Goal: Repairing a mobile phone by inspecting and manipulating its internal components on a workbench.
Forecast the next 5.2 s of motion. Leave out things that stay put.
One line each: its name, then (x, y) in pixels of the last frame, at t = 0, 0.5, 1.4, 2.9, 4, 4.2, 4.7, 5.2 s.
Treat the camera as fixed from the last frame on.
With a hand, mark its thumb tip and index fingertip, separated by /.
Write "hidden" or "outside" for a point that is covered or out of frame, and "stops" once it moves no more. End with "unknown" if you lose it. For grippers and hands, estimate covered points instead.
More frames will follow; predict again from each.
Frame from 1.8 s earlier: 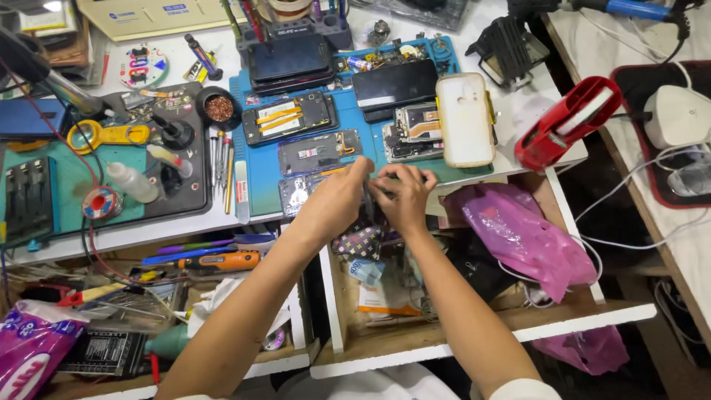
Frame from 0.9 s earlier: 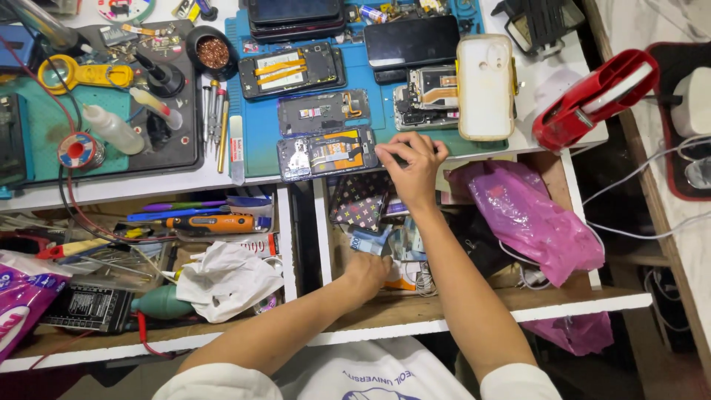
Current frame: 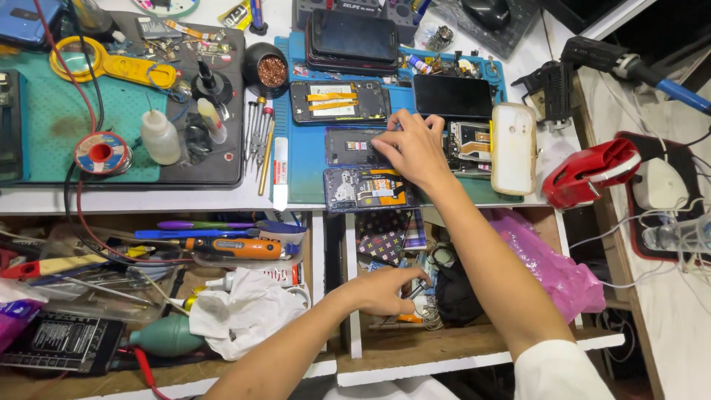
dark grey precision screwdriver: (405, 295) (420, 294) stops
right hand: (376, 143)/(379, 146) (414, 208)/(413, 199) (409, 201)/(411, 199) (427, 203)/(417, 204) (412, 181)/(422, 186) (409, 168)/(419, 173) (374, 144)/(383, 145) (436, 116)/(421, 102)

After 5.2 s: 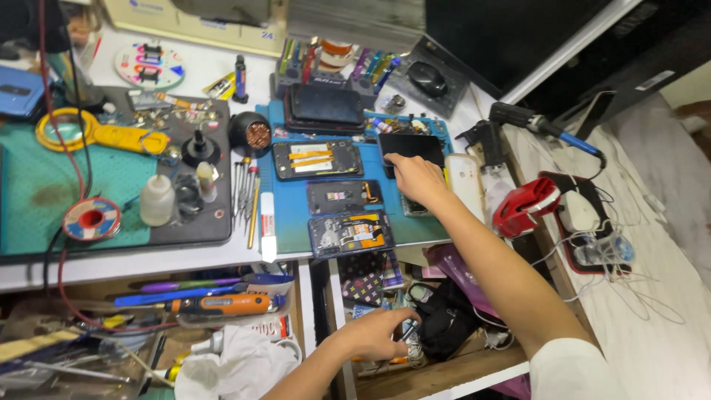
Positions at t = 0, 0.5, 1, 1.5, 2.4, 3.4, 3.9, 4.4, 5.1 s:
blue smartphone with open back and orange battery: (351, 233) (351, 233) (351, 233) (351, 233) (351, 233) (351, 233) (357, 234) (357, 235) (398, 277)
dark grey precision screwdriver: (408, 330) (360, 289) (266, 177) (289, 195) stops
left hand: (406, 347)/(418, 322) (391, 293)/(386, 246) (297, 219)/(297, 182) (334, 264)/(344, 212) (275, 214)/(253, 206) (338, 263)/(355, 211) (334, 267)/(354, 199) (327, 262)/(357, 214) (409, 278)/(446, 225)
right hand: (401, 167)/(387, 156) (422, 164)/(403, 145) (444, 230)/(427, 214) (401, 180)/(400, 157) (432, 257)/(419, 238) (462, 256)/(417, 250) (438, 250)/(442, 226) (441, 246)/(436, 228) (434, 267)/(385, 261)

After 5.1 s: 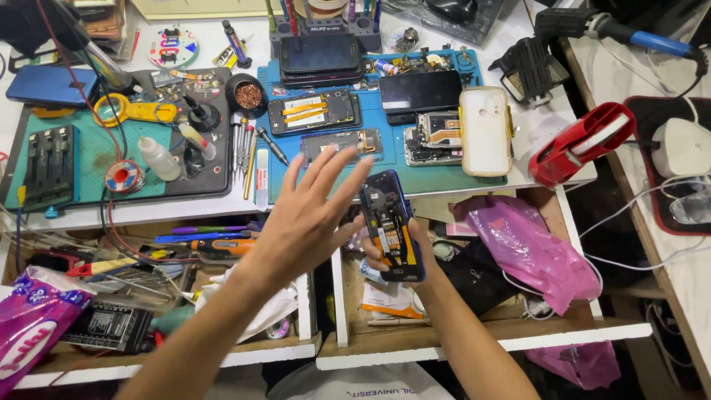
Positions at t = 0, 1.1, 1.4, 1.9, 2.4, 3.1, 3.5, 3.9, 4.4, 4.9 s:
blue smartphone with open back and orange battery: (391, 227) (375, 209) (391, 212) (400, 212) (394, 214) stops
left hand: (356, 222)/(373, 160) (356, 249)/(356, 225) (387, 261)/(384, 238) (377, 271)/(388, 264) (364, 274)/(369, 262) (375, 272)/(374, 253) (379, 273)/(372, 252) (379, 273)/(375, 256) (379, 275)/(379, 259) (376, 270)/(375, 253)
right hand: (414, 214)/(362, 208) (380, 221)/(412, 176) (388, 226)/(394, 179) (427, 210)/(369, 197) (422, 206)/(358, 202) (415, 204)/(357, 198) (412, 205)/(355, 200) (414, 206)/(354, 200) stops

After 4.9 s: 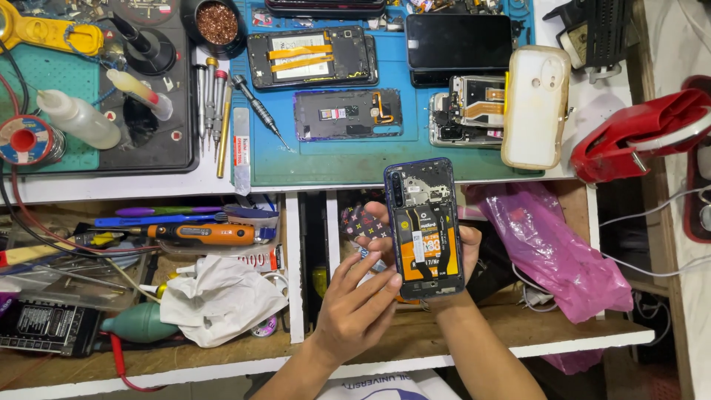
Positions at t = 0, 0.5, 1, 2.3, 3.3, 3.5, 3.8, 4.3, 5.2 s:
blue smartphone with open back and orange battery: (424, 229) (427, 228) (427, 228) (427, 228) (409, 236) (417, 242) (418, 243) (421, 240) (415, 222)
left hand: (394, 296)/(398, 279) (390, 293)/(398, 277) (392, 292)/(398, 274) (397, 297)/(400, 278) (404, 230)/(361, 178) (409, 223)/(415, 144) (398, 219)/(446, 159) (412, 226)/(442, 149) (385, 290)/(383, 275)
right hand: (457, 230)/(376, 206) (464, 233)/(389, 202) (462, 226)/(395, 203) (461, 218)/(387, 198) (441, 225)/(407, 217) (443, 232)/(393, 213) (444, 235)/(392, 217) (448, 225)/(397, 210) (427, 228)/(451, 173)

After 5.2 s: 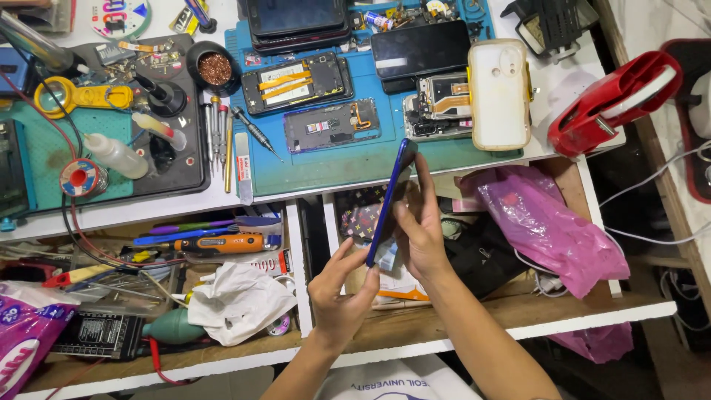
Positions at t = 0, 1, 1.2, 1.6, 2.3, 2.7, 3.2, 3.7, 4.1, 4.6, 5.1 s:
blue smartphone with open back and orange battery: (390, 202) (379, 222) (379, 222) (381, 220) (387, 219) (393, 221) (393, 220) (424, 218) (413, 213) (402, 219) (393, 224)
left hand: (372, 267)/(366, 251) (358, 195)/(364, 163) (358, 195)/(363, 164) (357, 194)/(365, 164) (370, 199)/(379, 158) (371, 195)/(387, 165) (373, 204)/(388, 159) (400, 250)/(383, 196) (363, 253)/(354, 221) (346, 243)/(331, 219) (341, 236)/(323, 210)
right hand: (398, 204)/(420, 157) (371, 219)/(392, 167) (371, 220)/(392, 167) (372, 218)/(396, 166) (381, 215)/(408, 164) (384, 215)/(414, 165) (387, 211)/(418, 162) (450, 199)/(390, 193) (456, 185)/(382, 204) (430, 190)/(358, 182) (414, 190)/(352, 202)

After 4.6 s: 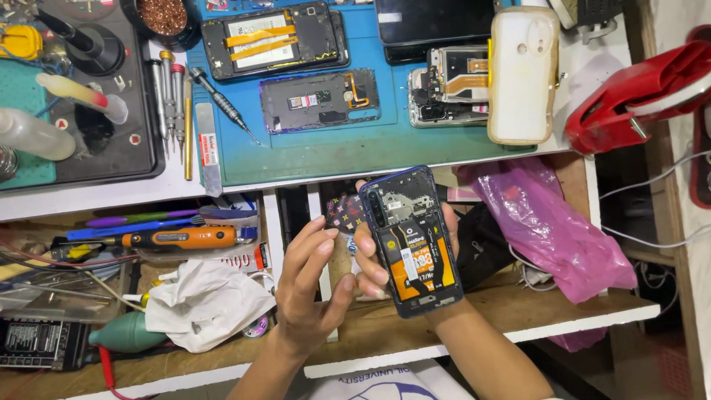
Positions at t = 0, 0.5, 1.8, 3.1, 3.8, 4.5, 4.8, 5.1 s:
blue smartphone with open back and orange battery: (411, 241) (399, 243) (394, 232) (382, 255) (379, 259) (378, 256) stops
left hand: (344, 272)/(328, 248) (335, 258)/(316, 231) (318, 247)/(299, 214) (378, 230)/(366, 190) (357, 215)/(358, 196) (356, 216)/(360, 190) (353, 216)/(355, 192) (351, 213)/(354, 189)
right hand: (448, 208)/(358, 191) (425, 203)/(349, 214) (432, 204)/(340, 209) (409, 224)/(336, 257) (403, 213)/(340, 242) (403, 206)/(358, 226) stops

